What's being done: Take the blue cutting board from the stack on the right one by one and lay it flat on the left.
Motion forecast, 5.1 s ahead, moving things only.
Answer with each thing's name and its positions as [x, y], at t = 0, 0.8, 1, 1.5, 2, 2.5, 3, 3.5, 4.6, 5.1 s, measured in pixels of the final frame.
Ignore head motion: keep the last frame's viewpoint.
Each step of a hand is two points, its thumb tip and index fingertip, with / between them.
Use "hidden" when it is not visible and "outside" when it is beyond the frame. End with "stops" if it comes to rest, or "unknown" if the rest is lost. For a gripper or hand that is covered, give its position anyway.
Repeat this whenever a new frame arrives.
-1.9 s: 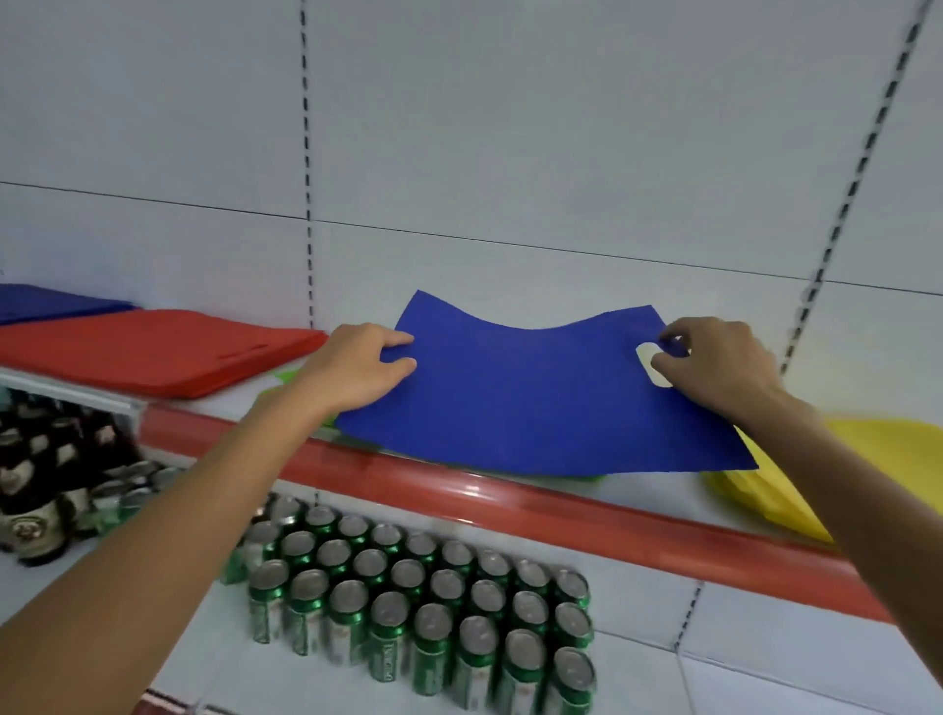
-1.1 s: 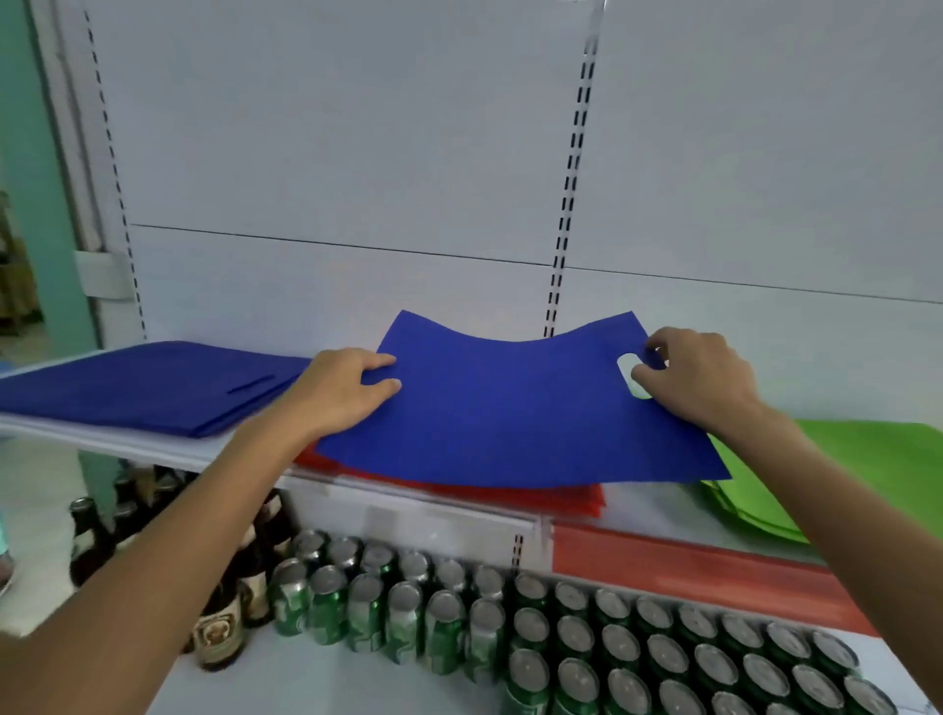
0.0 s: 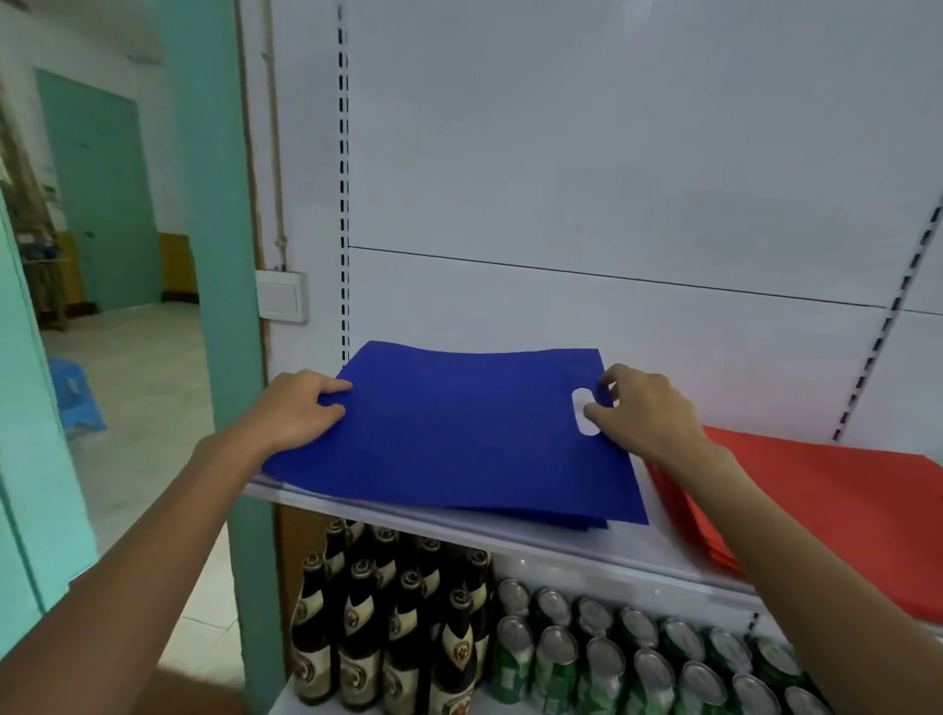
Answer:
blue flat bag with handle slot: [464, 429] [412, 436] stops
left hand: [342, 401]/[350, 378] [381, 393]/[382, 366] [523, 396]/[520, 366] outside/[934, 454] outside outside outside outside outside outside
right hand: [587, 393]/[602, 384] [578, 388]/[597, 389] [715, 365]/[716, 360] outside outside outside outside outside outside outside

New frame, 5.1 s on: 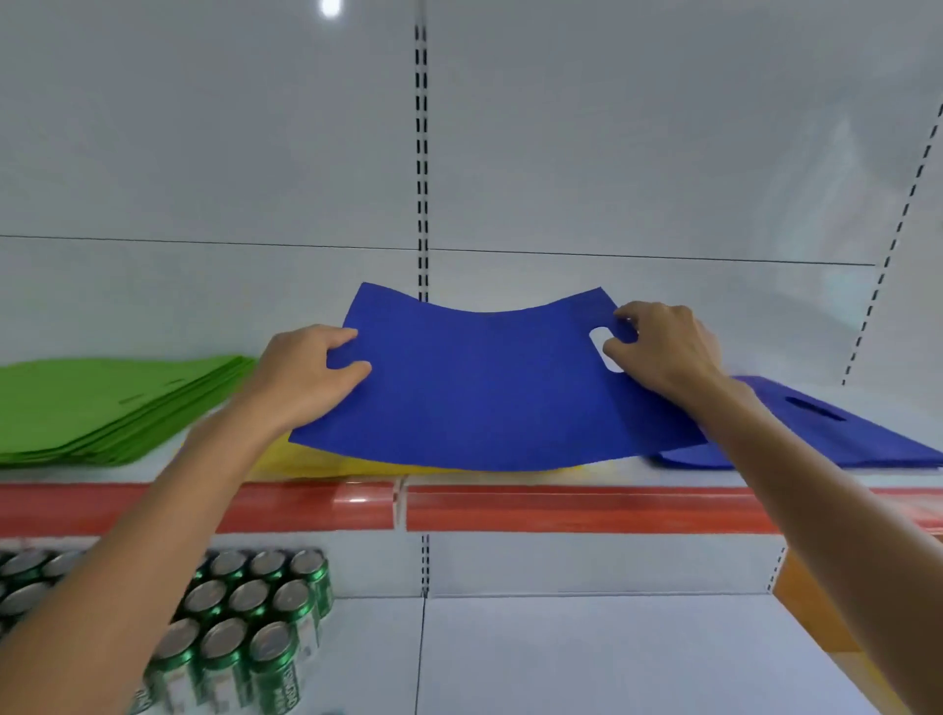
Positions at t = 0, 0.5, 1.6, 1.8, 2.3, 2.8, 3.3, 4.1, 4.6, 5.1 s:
blue flat bag with handle slot: [486, 386] [296, 386] outside outside outside outside outside stops
left hand: [366, 356]/[356, 320] [67, 363]/[74, 329] outside outside outside outside outside outside [61, 378]/[92, 352] [421, 371]/[428, 342]
right hand: [616, 332]/[619, 316] [337, 310]/[357, 298] outside outside outside outside outside outside [302, 383]/[333, 362] [583, 372]/[597, 355]

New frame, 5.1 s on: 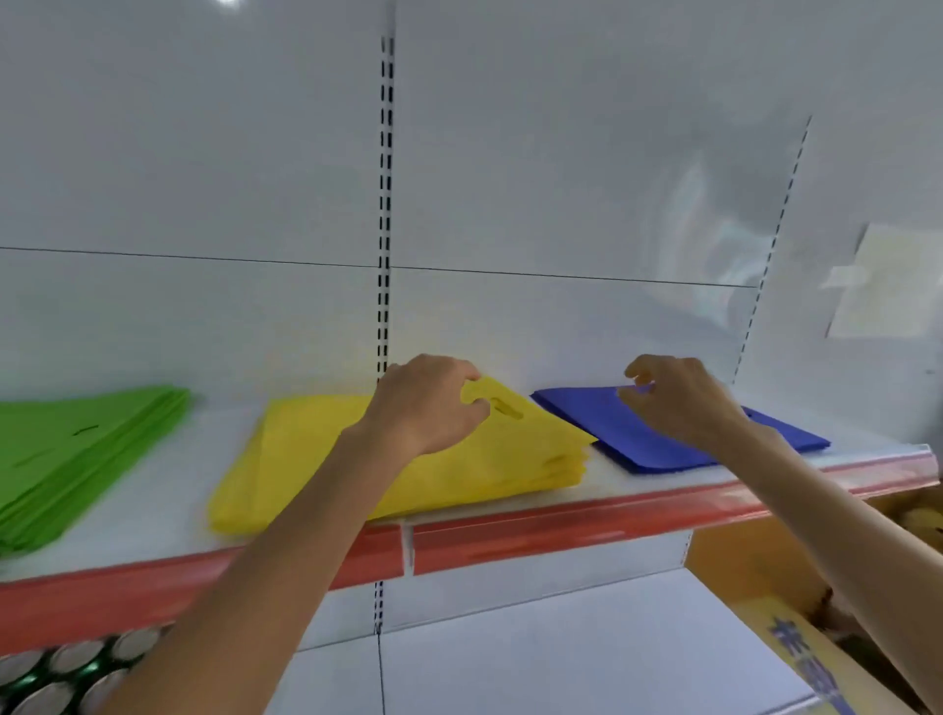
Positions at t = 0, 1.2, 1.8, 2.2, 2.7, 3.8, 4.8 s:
blue flat bag with handle slot: [663, 432] [681, 426] [690, 422] [708, 392] [563, 400] outside outside
left hand: [492, 389]/[483, 359] [643, 419]/[607, 407] [633, 405]/[619, 390] [652, 369]/[634, 348] [481, 392]/[456, 358] outside outside
right hand: [622, 381]/[624, 365] [750, 395]/[746, 395] [757, 393]/[751, 373] [780, 364]/[764, 349] [655, 352]/[646, 347] outside outside

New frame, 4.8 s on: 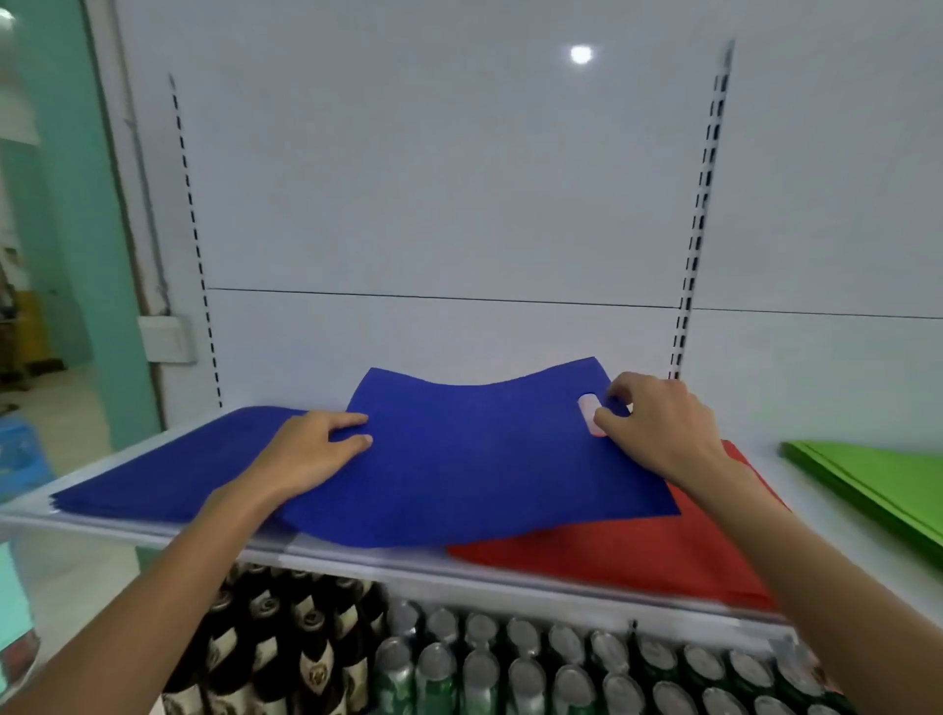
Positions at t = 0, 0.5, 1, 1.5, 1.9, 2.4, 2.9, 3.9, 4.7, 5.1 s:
blue flat bag with handle slot: [479, 457] [349, 454] [297, 477] [274, 463] stops
left hand: [370, 432]/[371, 408] [232, 442]/[236, 420] [182, 451]/[189, 432] [225, 428]/[227, 409] [475, 439]/[470, 413] [934, 476]/[876, 440] outside outside outside outside
right hand: [592, 391]/[608, 398] [429, 397]/[454, 402] [362, 439]/[384, 438] [404, 414]/[425, 401] [667, 416]/[679, 392] outside outside outside outside outside

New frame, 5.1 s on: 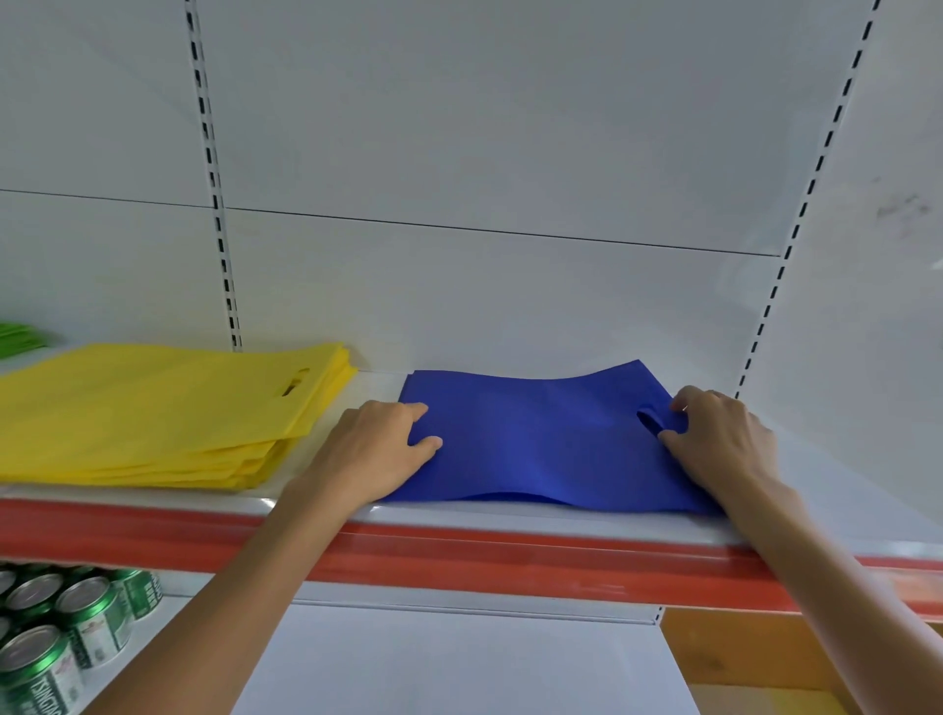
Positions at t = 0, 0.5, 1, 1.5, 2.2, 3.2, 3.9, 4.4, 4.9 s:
blue flat bag with handle slot: [542, 439] [533, 443] [537, 439] [539, 440] [328, 380] outside outside outside outside
left hand: [439, 431]/[423, 391] [415, 415]/[415, 376] [403, 388]/[422, 369] [431, 402]/[428, 380] [180, 339]/[192, 299] outside outside outside outside
right hand: [678, 423]/[681, 406] [684, 426]/[680, 408] [669, 411]/[683, 398] [688, 403]/[678, 377] [494, 321]/[491, 292] outside outside outside outside

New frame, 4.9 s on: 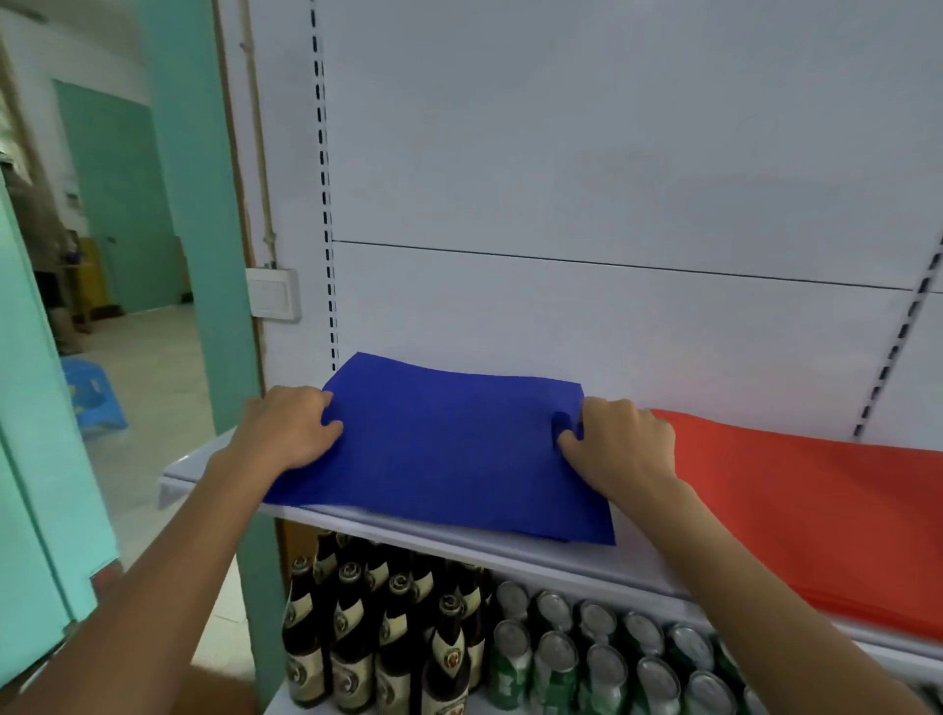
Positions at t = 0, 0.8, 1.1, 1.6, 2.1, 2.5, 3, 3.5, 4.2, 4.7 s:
blue flat bag with handle slot: [445, 450] [413, 448] [413, 448] [413, 448] hidden hidden hidden hidden hidden hidden
left hand: [337, 413]/[326, 412] [403, 410]/[395, 380] [623, 445]/[594, 402] outside outside outside outside outside outside outside
right hand: [576, 418]/[596, 436] [604, 380]/[614, 373] [902, 412]/[892, 389] outside outside unknown

